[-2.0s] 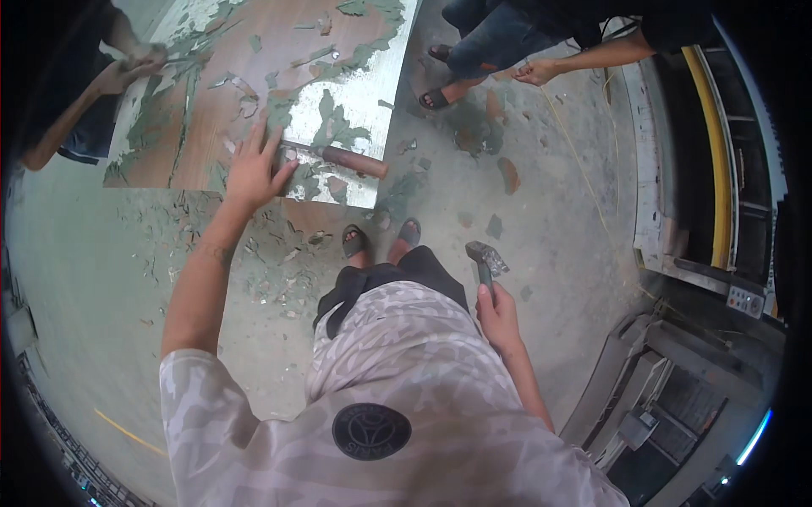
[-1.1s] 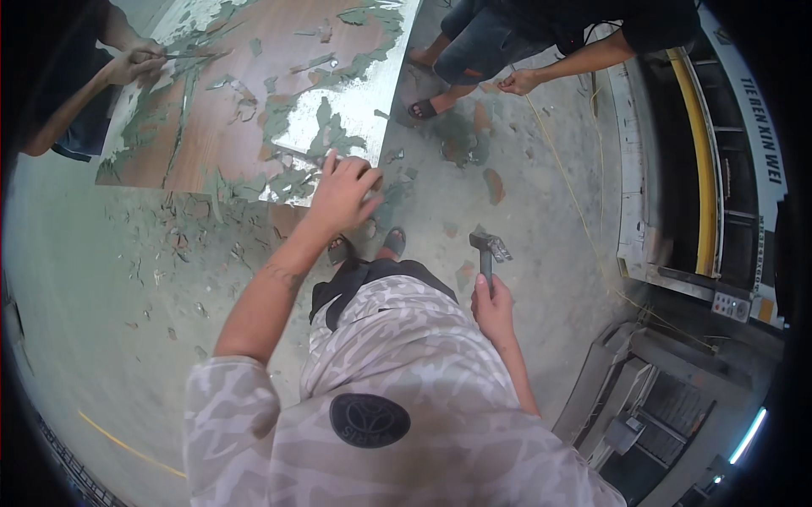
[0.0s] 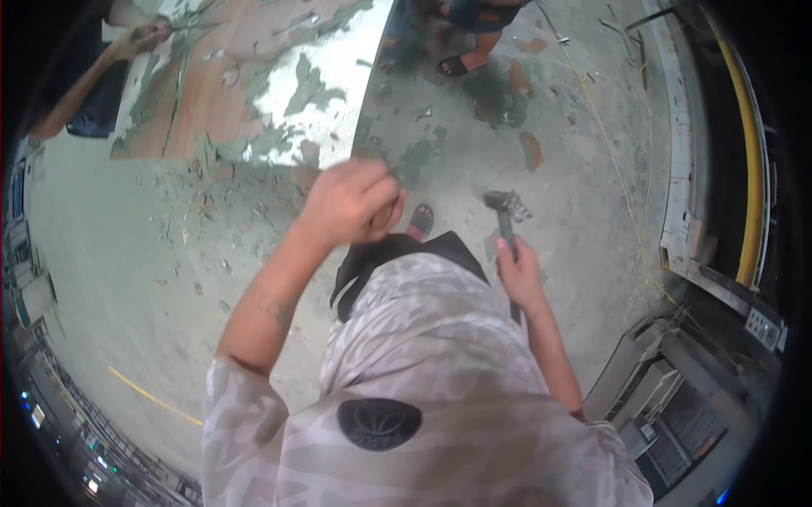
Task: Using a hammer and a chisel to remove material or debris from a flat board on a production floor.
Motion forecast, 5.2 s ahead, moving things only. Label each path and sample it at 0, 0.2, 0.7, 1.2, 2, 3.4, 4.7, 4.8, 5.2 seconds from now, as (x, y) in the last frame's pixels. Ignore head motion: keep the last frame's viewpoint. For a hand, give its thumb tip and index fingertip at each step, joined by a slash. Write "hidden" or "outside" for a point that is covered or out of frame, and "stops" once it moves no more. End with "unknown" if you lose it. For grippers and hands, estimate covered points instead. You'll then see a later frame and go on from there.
wooden-handled chisel: (355, 200) (345, 173) (360, 151) (358, 162) (349, 158) (357, 156) (336, 156) (340, 157) (318, 156)
claw hammer: (507, 238) (534, 242) (538, 240) (480, 211) (491, 210) (477, 218) (413, 207) (424, 215) (424, 208)
left hand: (394, 194)/(378, 198) (389, 172)/(378, 174) (395, 136)/(370, 150) (372, 150)/(365, 148) (366, 138)/(350, 144) (370, 148)/(360, 143) (350, 151)/(342, 149) (346, 152)/(339, 148) (334, 150)/(327, 149)
right hand: (498, 241)/(500, 255) (525, 245)/(527, 260) (531, 240)/(529, 258) (485, 207)/(469, 224) (515, 209)/(470, 224) (461, 213)/(437, 230) (417, 204)/(397, 228) (420, 208)/(400, 230) (426, 202)/(406, 227)

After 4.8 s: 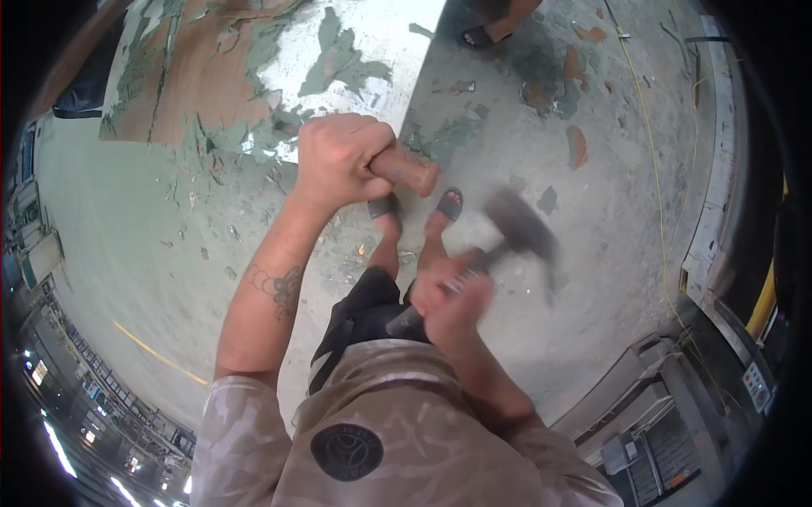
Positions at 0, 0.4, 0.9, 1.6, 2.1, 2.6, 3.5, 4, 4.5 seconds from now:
wooden-handled chisel: (370, 157) (340, 155) (398, 182) (401, 165) (393, 156) (397, 150) (376, 134) (408, 187) (406, 188)
claw hammer: (478, 266) (477, 249) (557, 264) (563, 298) (523, 270) (525, 261) (492, 228) (554, 256) (575, 313)
left hand: (380, 153)/(370, 149) (363, 150)/(354, 150) (418, 188)/(410, 178) (424, 163)/(415, 153) (420, 150)/(408, 143) (416, 136)/(406, 134) (396, 132)/(387, 125) (429, 191)/(421, 181) (429, 188)/(417, 178)
right hand: (476, 261)/(442, 274) (483, 247)/(449, 267) (573, 265)/(534, 279) (567, 295)/(521, 298) (534, 280)/(492, 289) (519, 249)/(480, 266) (509, 235)/(470, 256) (574, 249)/(535, 269) (586, 315)/(537, 309)

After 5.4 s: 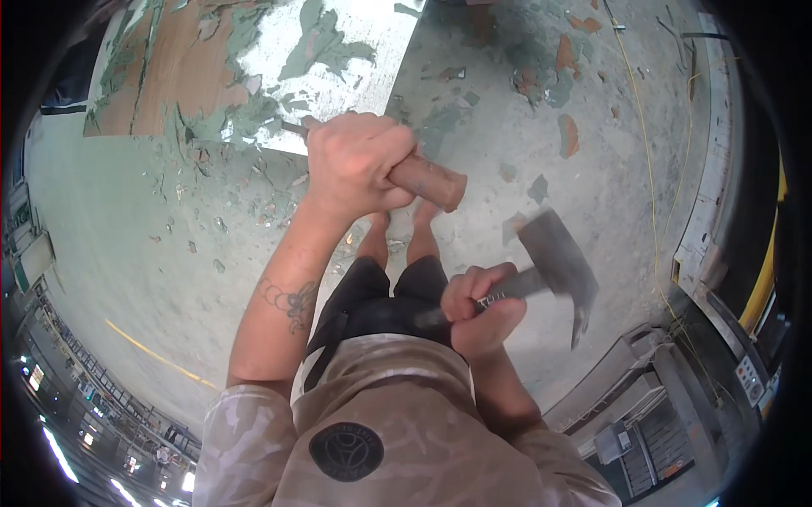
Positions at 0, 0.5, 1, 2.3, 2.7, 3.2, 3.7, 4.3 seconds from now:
wooden-handled chisel: (384, 166) (352, 154) (373, 195) (363, 200) (340, 194) (359, 198) (358, 139) (306, 201)
claw hammer: (510, 290) (513, 264) (534, 268) (455, 318) (455, 326) (480, 313) (507, 287) (595, 308)
left hand: (402, 164)/(394, 155) (383, 148)/(367, 149) (400, 192)/(384, 190) (383, 197)/(376, 191) (371, 189)/(356, 187) (389, 201)/(374, 196) (381, 139)/(375, 134) (328, 196)/(321, 191)
right hand: (509, 291)/(463, 282) (525, 276)/(480, 274) (552, 272)/(507, 276) (427, 303)/(422, 298) (436, 320)/(428, 314) (482, 322)/(459, 313) (510, 296)/(482, 299) (594, 314)/(565, 323)

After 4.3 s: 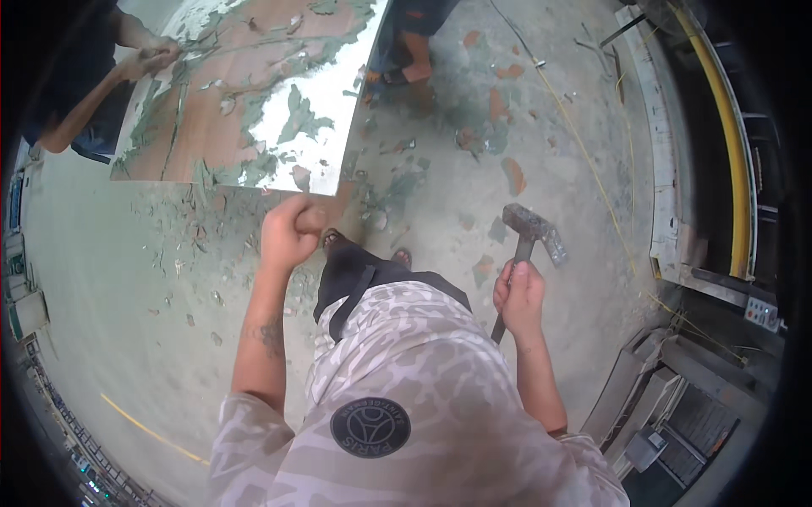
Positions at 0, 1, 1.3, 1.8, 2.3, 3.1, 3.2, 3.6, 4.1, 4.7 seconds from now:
wooden-handled chisel: (299, 219) (254, 222) (337, 227) (314, 199) (324, 194) (331, 183) (333, 184) (335, 178) (336, 173) (336, 169)
claw hammer: (521, 257) (377, 267) (394, 236) (440, 239) (429, 235) (404, 240) (417, 245) (404, 227) (407, 217) (399, 215)
left hand: (314, 216)/(309, 212) (268, 218)/(272, 203) (351, 251)/(360, 227) (331, 202)/(324, 191) (346, 190)/(331, 188) (355, 178)/(340, 176) (350, 184)/(346, 174) (350, 182)/(348, 172) (352, 176)/(349, 169) (353, 174)/(350, 167)
right hand: (520, 260)/(504, 280) (367, 269)/(368, 292) (375, 262)/(369, 258) (437, 237)/(426, 266) (425, 234)/(417, 263) (408, 257)/(398, 265) (405, 247)/(401, 261) (395, 238)/(393, 256) (401, 224)/(393, 247) (402, 221)/(388, 248)

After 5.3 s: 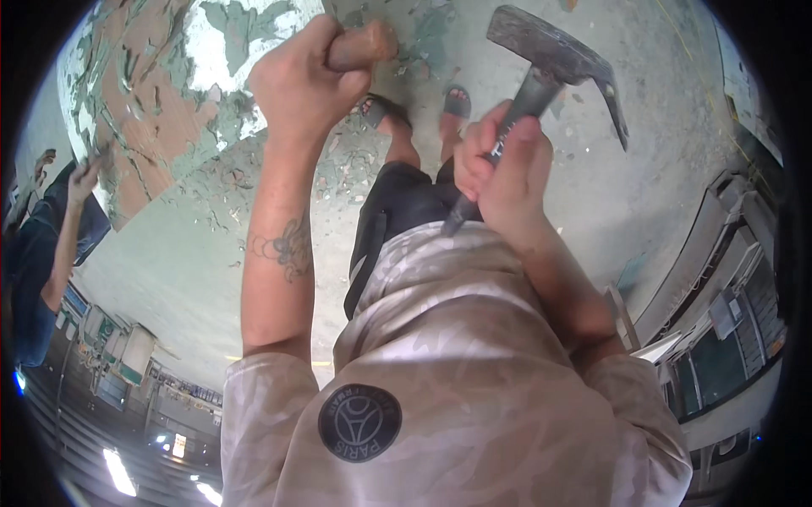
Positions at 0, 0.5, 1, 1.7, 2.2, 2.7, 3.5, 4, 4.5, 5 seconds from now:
wooden-handled chisel: (325, 57) (327, 47) (341, 110) (186, 179) (226, 110) (228, 101) (233, 204) (315, 172) outside hidden
claw hammer: (520, 114) (500, 94) (563, 101) (572, 112) (584, 108) (538, 221) (561, 149) (587, 95) (613, 181) (659, 91)
left hand: (351, 54)/(337, 48) (355, 49)/(343, 46) (363, 113)/(358, 102) (166, 181)/(165, 187) (250, 96)/(223, 108) (245, 99)/(226, 103) (245, 198)/(233, 191) (347, 153)/(329, 155) outside unknown
right hand: (496, 109)/(468, 146) (498, 89)/(477, 133) (574, 85)/(544, 117) (575, 97)/(553, 127) (584, 95)/(569, 121) (533, 208)/(527, 223) (553, 141)/(556, 172) (582, 96)/(580, 121) (603, 182)/(603, 203) (658, 80)/(655, 106)

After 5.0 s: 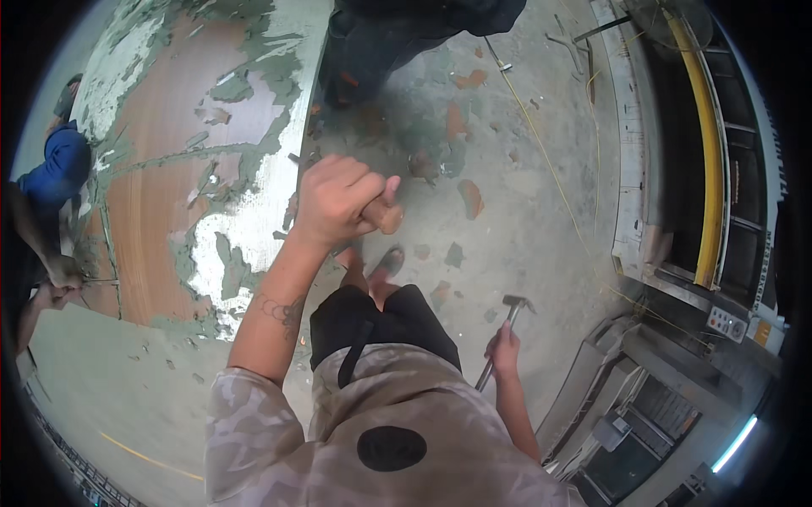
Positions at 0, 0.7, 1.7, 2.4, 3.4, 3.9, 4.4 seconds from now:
wooden-handled chisel: (357, 203) (343, 226) (328, 212) (336, 210) (333, 209) (327, 203) (321, 205)
claw hammer: (505, 328) (526, 271) (527, 281) (435, 300) (473, 248) (416, 273) (427, 260)
left hand: (391, 186)/(368, 197) (372, 205)/(352, 225) (344, 183)/(337, 198) (349, 186)/(346, 200) (346, 188)/(341, 203) (341, 182)/(337, 196) (336, 184)/(330, 196)
right hand: (506, 321)/(498, 340) (524, 269)/(523, 289) (535, 279)/(509, 283) (397, 306)/(397, 296) (490, 248)/(451, 262) (420, 280)/(393, 289) (424, 260)/(405, 279)

